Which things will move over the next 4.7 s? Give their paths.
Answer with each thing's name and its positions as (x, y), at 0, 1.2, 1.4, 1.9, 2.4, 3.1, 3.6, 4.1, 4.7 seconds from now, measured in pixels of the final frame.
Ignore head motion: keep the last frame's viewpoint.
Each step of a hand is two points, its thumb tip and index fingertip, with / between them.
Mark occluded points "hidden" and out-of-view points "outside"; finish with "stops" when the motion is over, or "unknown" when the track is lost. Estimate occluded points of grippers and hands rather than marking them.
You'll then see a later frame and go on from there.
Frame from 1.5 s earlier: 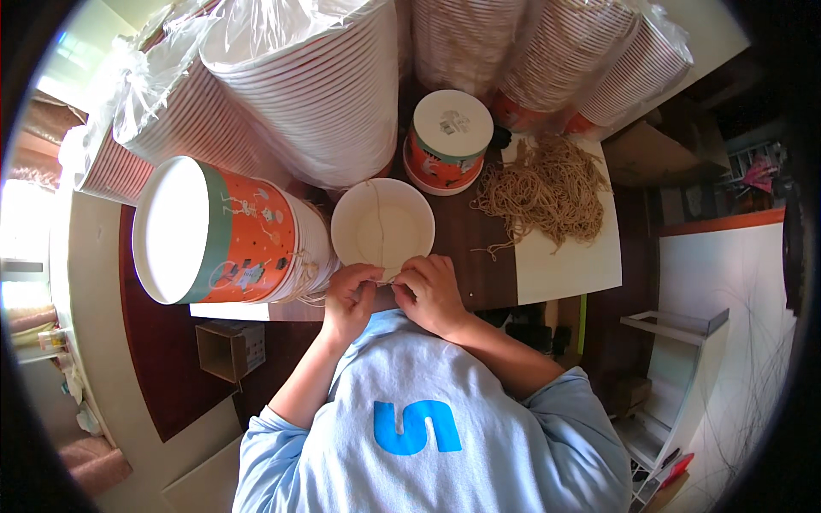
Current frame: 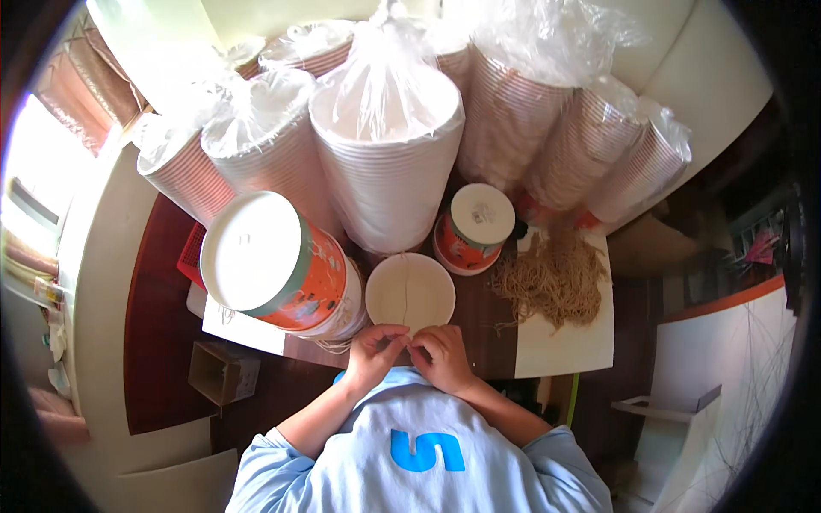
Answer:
orange printed paper bucket: (409, 295) (417, 306) (434, 302) (193, 306) (279, 260) (272, 263) stops
orange printed paper bucket: (476, 226) (476, 226) (476, 226) (476, 226) (476, 226) (471, 239) (471, 255) (545, 267) (425, 339)
short stack of orange paper buckets: (468, 244) (468, 244) (468, 244) (468, 244) (468, 244) (459, 257) (444, 276) (464, 246) (466, 246)
left hand: (402, 339)/(405, 333) (423, 374)/(433, 356) (369, 373)/(366, 351) (236, 428)/(158, 328) (301, 320)/(239, 279) (418, 317)/(409, 300) (430, 285)/(437, 279) (434, 268)/(437, 268) (390, 315)/(395, 308)
right hand: (414, 349)/(416, 343) (448, 279)/(452, 266) (494, 290)/(500, 276) (367, 280)/(320, 229) (343, 265)/(338, 234) (487, 251)/(492, 241) (493, 266)/(501, 260) (610, 251)/(596, 243) (483, 327)/(482, 322)

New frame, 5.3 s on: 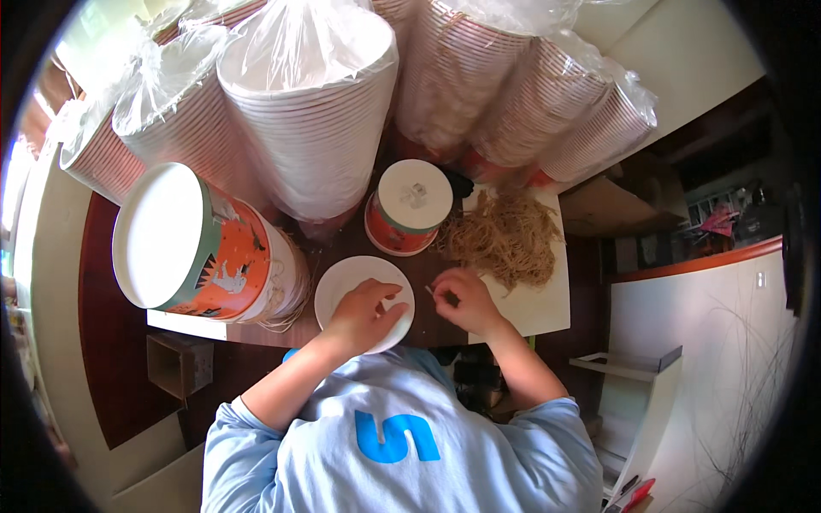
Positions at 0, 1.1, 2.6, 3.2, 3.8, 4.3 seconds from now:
piece of jute twine: (432, 292) (436, 313) (403, 328) (395, 327) (387, 343) (353, 298)
left hand: (403, 309)/(397, 289) (410, 322)/(414, 316) (392, 323)/(398, 327) (390, 333)/(388, 326) (381, 353)/(380, 347) (327, 320)/(317, 301)
right hand: (438, 301)/(440, 292) (445, 348)/(433, 278) (409, 326)/(406, 321) (406, 331)/(405, 325) (392, 342)/(393, 338) (407, 278)/(407, 274)

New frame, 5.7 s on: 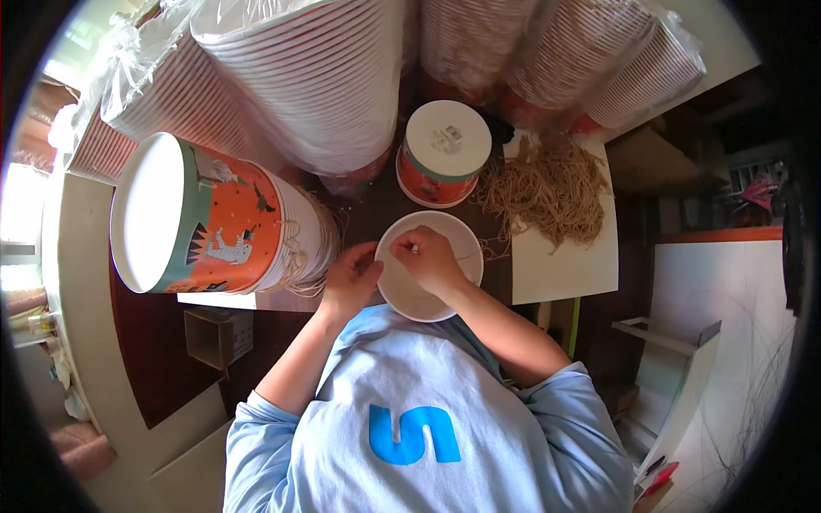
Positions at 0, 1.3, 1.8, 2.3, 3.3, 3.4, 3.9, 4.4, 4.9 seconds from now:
orange printed paper bucket: (430, 265) (431, 265) (431, 266) (430, 266) (438, 238) (439, 239) (432, 241) (433, 231) (433, 231)
piece of jute twine: (462, 259) (462, 259) (462, 256) (462, 255) (389, 255) (390, 256) (386, 282) (395, 283) (392, 287)
left hand: (379, 263)/(379, 246) (381, 263)/(379, 245) (381, 263)/(379, 244) (382, 263)/(380, 243) (385, 256)/(387, 252) (383, 255)/(385, 252) (374, 298)/(376, 298) (394, 302)/(397, 301) (387, 300)/(391, 270)
right hand: (394, 249)/(397, 247) (392, 250)/(394, 246) (391, 249)/(392, 247) (391, 250)/(392, 247) (396, 250)/(395, 245) (401, 253)/(398, 242) (415, 316)/(410, 311) (400, 298)/(403, 297) (396, 301)/(398, 298)

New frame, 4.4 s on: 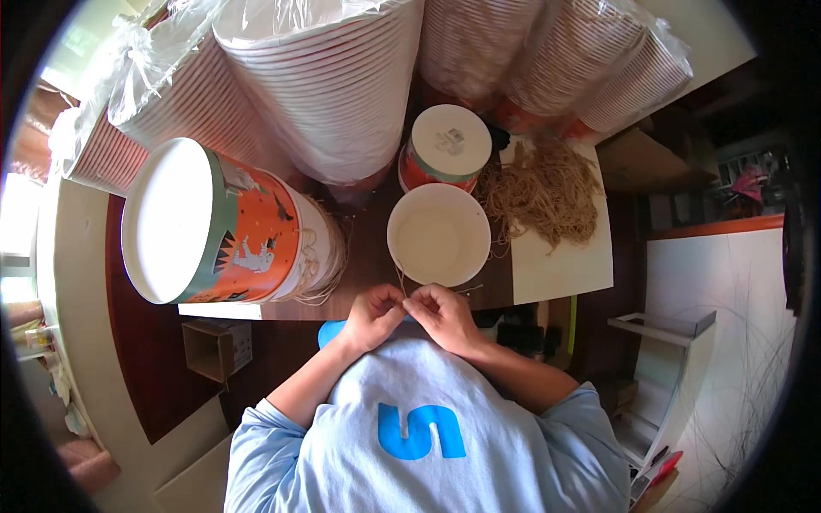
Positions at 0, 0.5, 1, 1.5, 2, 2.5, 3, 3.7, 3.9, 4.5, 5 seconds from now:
orange printed paper bucket: (439, 236) (438, 236) (432, 235) (423, 232) (399, 231) (382, 239) stops
left hand: (403, 307)/(405, 305) (395, 304)/(399, 276) (391, 288)/(384, 270) (391, 288)/(389, 281) (391, 295)/(393, 296) (390, 301)/(395, 300) (391, 299)/(392, 300) (392, 305)/(385, 296) (394, 306)/(387, 295) (389, 304)/(385, 298) (383, 303)/(383, 300)
right hand: (409, 302)/(411, 301) (404, 305)/(406, 302) (401, 304)/(407, 300) (406, 298)/(410, 294) (407, 296)/(409, 289) (399, 292)/(390, 294) (403, 290)/(395, 291) (402, 288)/(396, 290) (402, 290)/(394, 292) (400, 291)/(393, 294) (404, 288)/(398, 289)

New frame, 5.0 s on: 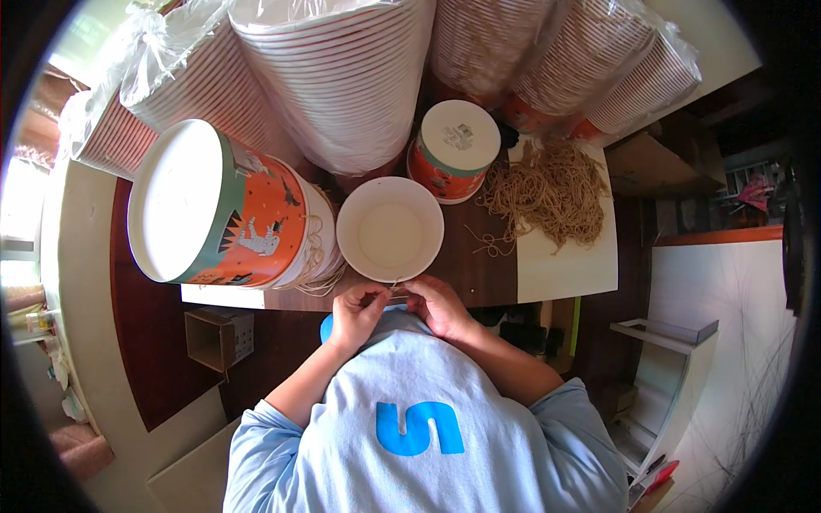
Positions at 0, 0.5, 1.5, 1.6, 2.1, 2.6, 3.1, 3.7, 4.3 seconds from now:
orange printed paper bucket: (390, 230) (389, 230) (401, 244) (403, 246) (438, 248) stops
piece of jute twine: (398, 290) (402, 292) (418, 300) (413, 304) (396, 294) (400, 290) (477, 266) (407, 285) (406, 295)
left hand: (387, 296)/(386, 292) (384, 292)/(391, 293) (383, 329)/(390, 328) (377, 331)/(384, 330) (376, 299)/(384, 314) (385, 294)/(398, 307) (396, 285)/(407, 301) (396, 290)/(403, 297) (399, 302)/(401, 303)
right hand: (408, 282)/(403, 282) (415, 279)/(420, 271) (444, 287)/(442, 284) (452, 286)/(449, 283) (411, 313)/(397, 261) (451, 268)/(450, 266) (399, 303)/(386, 271) (412, 287)/(411, 279) (412, 301)/(411, 293)

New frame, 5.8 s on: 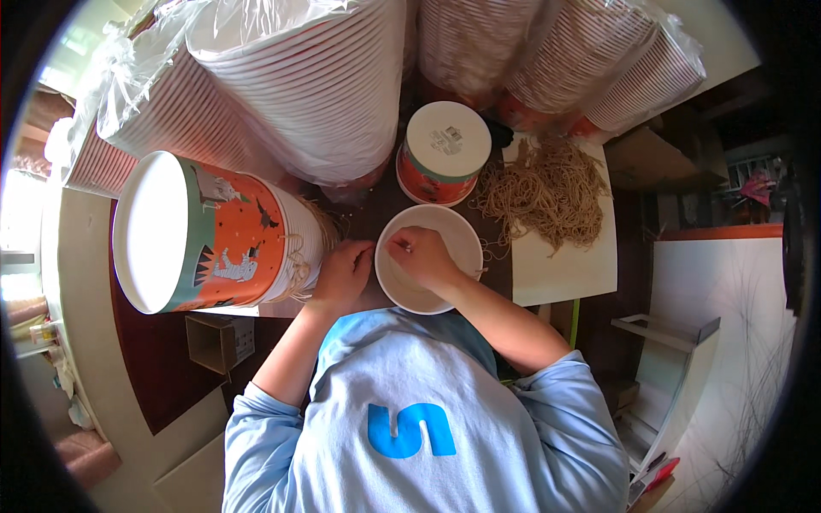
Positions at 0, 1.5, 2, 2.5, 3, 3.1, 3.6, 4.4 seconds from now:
orange printed paper bucket: (428, 258) (432, 252) (434, 240) (425, 244) (422, 251) (423, 251) (423, 251) (388, 239)
piece of jute twine: (476, 273) (475, 249) (385, 282) (412, 251) (417, 247) (418, 247) (428, 247) (391, 244)
left hand: (368, 254)/(373, 245) (376, 271)/(377, 270) (367, 303)/(373, 305) (392, 287)/(396, 280) (377, 290)/(381, 285) (376, 288)/(380, 284) (374, 296)/(372, 290) (384, 300)/(383, 301)
right hand: (390, 246)/(391, 245) (389, 258)/(389, 253) (427, 298)/(428, 281) (402, 297)/(398, 292) (411, 283)/(409, 278) (403, 292)/(401, 286) (397, 301)/(396, 295) (397, 302)/(394, 300)

